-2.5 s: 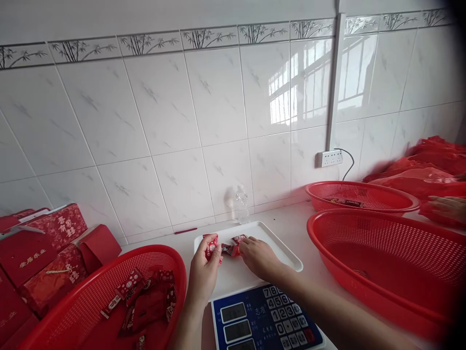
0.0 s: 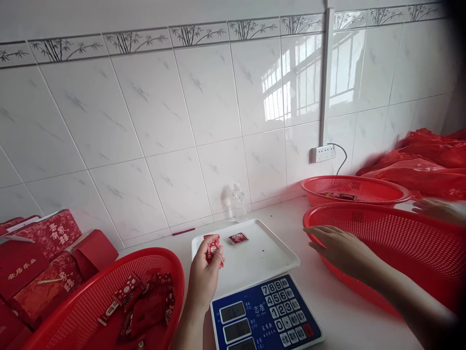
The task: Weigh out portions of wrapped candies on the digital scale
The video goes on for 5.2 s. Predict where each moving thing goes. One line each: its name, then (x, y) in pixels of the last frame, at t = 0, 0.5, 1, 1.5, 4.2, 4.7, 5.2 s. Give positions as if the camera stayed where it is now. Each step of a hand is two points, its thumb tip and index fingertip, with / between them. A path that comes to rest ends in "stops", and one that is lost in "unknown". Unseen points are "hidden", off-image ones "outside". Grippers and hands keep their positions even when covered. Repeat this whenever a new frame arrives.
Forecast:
red candy with white floral pattern: (213, 250) (212, 249) (214, 248) (231, 251) (240, 252) stops
dark red candy with white label: (238, 237) (233, 239) (293, 225) hidden hidden hidden hidden
left hand: (221, 245)/(219, 236) (220, 245)/(218, 236) (221, 246)/(215, 233) (241, 257)/(237, 252) unknown
right hand: (310, 241)/(302, 233) (236, 243)/(228, 239) (293, 227)/(287, 224) (257, 248)/(248, 233) unknown

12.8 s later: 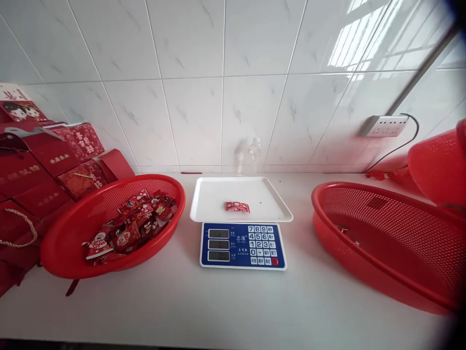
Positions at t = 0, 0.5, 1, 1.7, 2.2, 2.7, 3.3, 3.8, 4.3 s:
handful of red wrapped candies: hidden hidden hidden (226, 195) (215, 191) (216, 194) (227, 198) (226, 185) (221, 186)
dark red square candy: hidden hidden hidden hidden hidden hidden (242, 180) (257, 180) (259, 187)

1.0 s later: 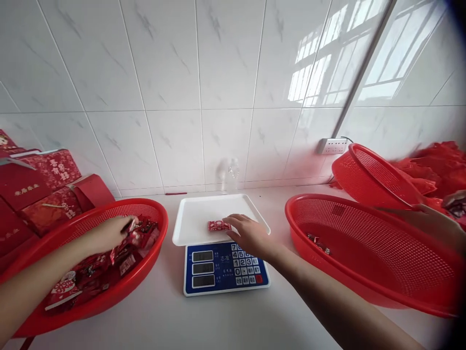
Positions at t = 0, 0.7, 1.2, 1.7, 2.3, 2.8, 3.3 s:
handful of red wrapped candies: hidden (205, 215) (195, 213) (196, 216) (207, 219) (207, 206) (199, 207)
dark red square candy: hidden hidden hidden hidden (220, 200) (234, 199) (237, 205)
right hand: (229, 230)/(222, 221) (216, 205)/(215, 200) (230, 208)/(231, 198) (221, 213)/(217, 209) (229, 201)/(222, 192) (243, 199)/(234, 188) (243, 205)/(235, 202)

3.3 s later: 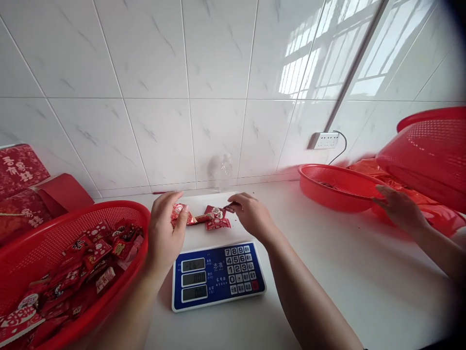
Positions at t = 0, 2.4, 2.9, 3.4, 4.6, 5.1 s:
handful of red wrapped candies: (186, 215) (209, 222) stops
dark red square candy: (230, 207) (230, 219) stops
right hand: (237, 206)/(227, 203) (227, 218)/(221, 210) (225, 220)/(219, 211) (220, 227)/(212, 224) (229, 225)/(222, 225) (229, 223)/(220, 220)

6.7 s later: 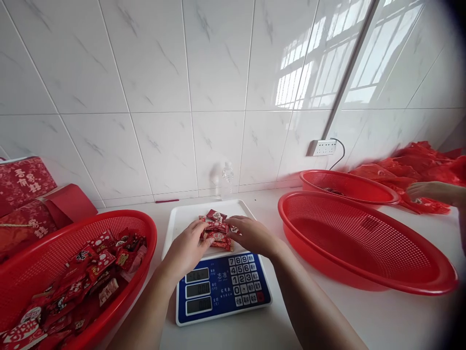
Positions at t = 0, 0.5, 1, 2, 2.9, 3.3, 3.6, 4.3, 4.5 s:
dark red square candy: (233, 227) (233, 227) (233, 227) (271, 204) hidden hidden hidden hidden hidden
red square candy with white emblem: (216, 217) (216, 217) (216, 217) (216, 217) (216, 209) (287, 197) hidden hidden hidden
red perforated plastic basket: (363, 242) (355, 238) (325, 223) stops
left hand: (212, 236)/(213, 224) (196, 215)/(195, 207) (202, 219)/(201, 212) (214, 245)/(216, 234) (215, 251)/(219, 239) (211, 237)/(212, 223) (215, 248)/(217, 233) (212, 244)/(215, 236) (204, 239)/(212, 226)
right hand: (227, 231)/(220, 225) (295, 233)/(293, 220) (281, 227)/(279, 222) (281, 200)/(282, 205) (223, 210)/(220, 207) (287, 195)/(282, 190) (220, 230)/(213, 225) (282, 203)/(278, 196) (247, 229)/(241, 219)

